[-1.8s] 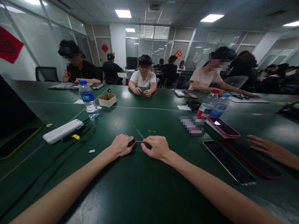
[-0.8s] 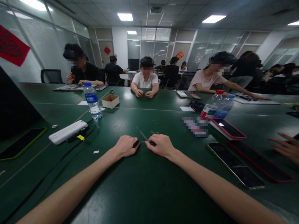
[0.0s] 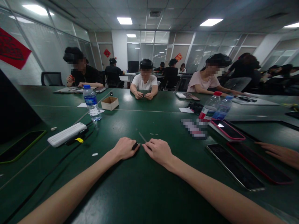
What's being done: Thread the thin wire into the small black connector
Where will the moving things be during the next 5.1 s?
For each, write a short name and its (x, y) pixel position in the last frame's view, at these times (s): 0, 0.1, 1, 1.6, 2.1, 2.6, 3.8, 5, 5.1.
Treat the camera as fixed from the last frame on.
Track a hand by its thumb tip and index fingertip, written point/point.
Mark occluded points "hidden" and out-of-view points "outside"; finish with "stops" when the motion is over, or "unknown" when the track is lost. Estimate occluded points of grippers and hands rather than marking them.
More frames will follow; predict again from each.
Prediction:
thin metal wire tool with black handle: (145, 144) (144, 144) (145, 145) (145, 144) (145, 144) (144, 144) (137, 162) (145, 145) (145, 145)
right hand: (144, 145)/(146, 147) (144, 146)/(146, 147) (142, 146)/(144, 147) (144, 143)/(147, 146) (143, 144)/(146, 146) (143, 145)/(145, 145) (140, 157)/(143, 157) (144, 146)/(144, 146) (144, 146)/(144, 146)

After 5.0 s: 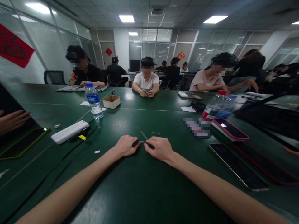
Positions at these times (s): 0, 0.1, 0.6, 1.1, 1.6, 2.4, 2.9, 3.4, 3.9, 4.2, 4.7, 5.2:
small black connector: (135, 143) (135, 143) (135, 143) (135, 143) (136, 142) (136, 142) (136, 142) (135, 142) (136, 141) (136, 142) (136, 138) (139, 136)
thin metal wire tool with black handle: (147, 144) (147, 144) (147, 144) (147, 144) (149, 141) (148, 142) (147, 142) (148, 143) (141, 155) (146, 144) (147, 141) (149, 140)
left hand: (140, 142)/(135, 145) (140, 142)/(135, 145) (140, 142)/(135, 145) (140, 142)/(135, 145) (140, 142)/(135, 144) (140, 141)/(134, 143) (139, 141)/(134, 144) (139, 141)/(135, 143) (139, 141)/(135, 143) (138, 141)/(135, 142) (138, 141)/(137, 136) (138, 140)/(138, 134)
right hand: (146, 144)/(146, 144) (146, 145)/(146, 144) (146, 144)/(146, 144) (146, 144)/(146, 144) (147, 142)/(146, 144) (146, 142)/(147, 144) (146, 142)/(146, 143) (147, 143)/(146, 144) (143, 154)/(143, 155) (145, 144)/(145, 145) (146, 141)/(147, 144) (147, 139)/(148, 141)

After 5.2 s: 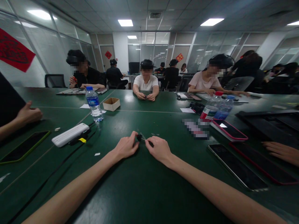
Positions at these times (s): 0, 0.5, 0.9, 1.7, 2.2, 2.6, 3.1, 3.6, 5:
left hand: (138, 142)/(138, 136) (138, 143)/(140, 138) (140, 143)/(140, 137) (137, 135)/(137, 132) (137, 137)/(137, 133) (138, 137)/(138, 133) (136, 139)/(138, 135) stops

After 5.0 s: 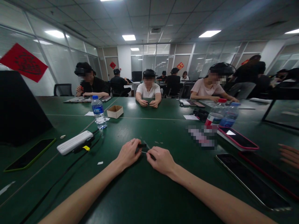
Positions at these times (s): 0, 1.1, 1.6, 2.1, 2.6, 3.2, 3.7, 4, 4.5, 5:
thin metal wire tool with black handle: (149, 154) (149, 147) stops
right hand: (148, 154)/(149, 156) (152, 149)/(151, 148) (153, 149)/(151, 147) (151, 150)/(150, 149) stops

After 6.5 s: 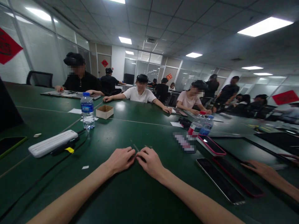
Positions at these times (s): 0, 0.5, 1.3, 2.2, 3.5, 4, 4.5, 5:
thin metal wire tool with black handle: (140, 157) (140, 156) (140, 156) (141, 155) (145, 150) (145, 155) (142, 155) (142, 157)
left hand: (134, 157)/(133, 157) (133, 155)/(130, 157) (131, 156)/(130, 155) (129, 156)/(131, 152) (134, 154)/(136, 150) (135, 156)/(136, 152) stops
right hand: (139, 158)/(137, 156) (139, 158)/(140, 153) (140, 157)/(139, 153) (142, 156)/(140, 153) (147, 150)/(145, 151) (144, 154)/(145, 158) (144, 155)/(146, 159) (144, 157)/(146, 160)

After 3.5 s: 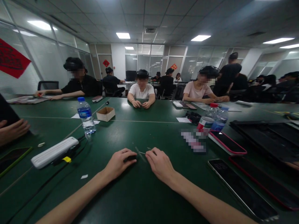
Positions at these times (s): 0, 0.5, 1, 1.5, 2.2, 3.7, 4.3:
thin metal wire tool with black handle: (146, 154) (146, 161) (143, 160) (143, 163) (143, 161) (145, 161) (145, 162)
right hand: (148, 155)/(146, 155) (145, 159)/(147, 163) (145, 161)/(148, 164) (144, 163)/(148, 165) (143, 161)/(148, 166) (143, 159)/(146, 161) (142, 161)/(147, 163)

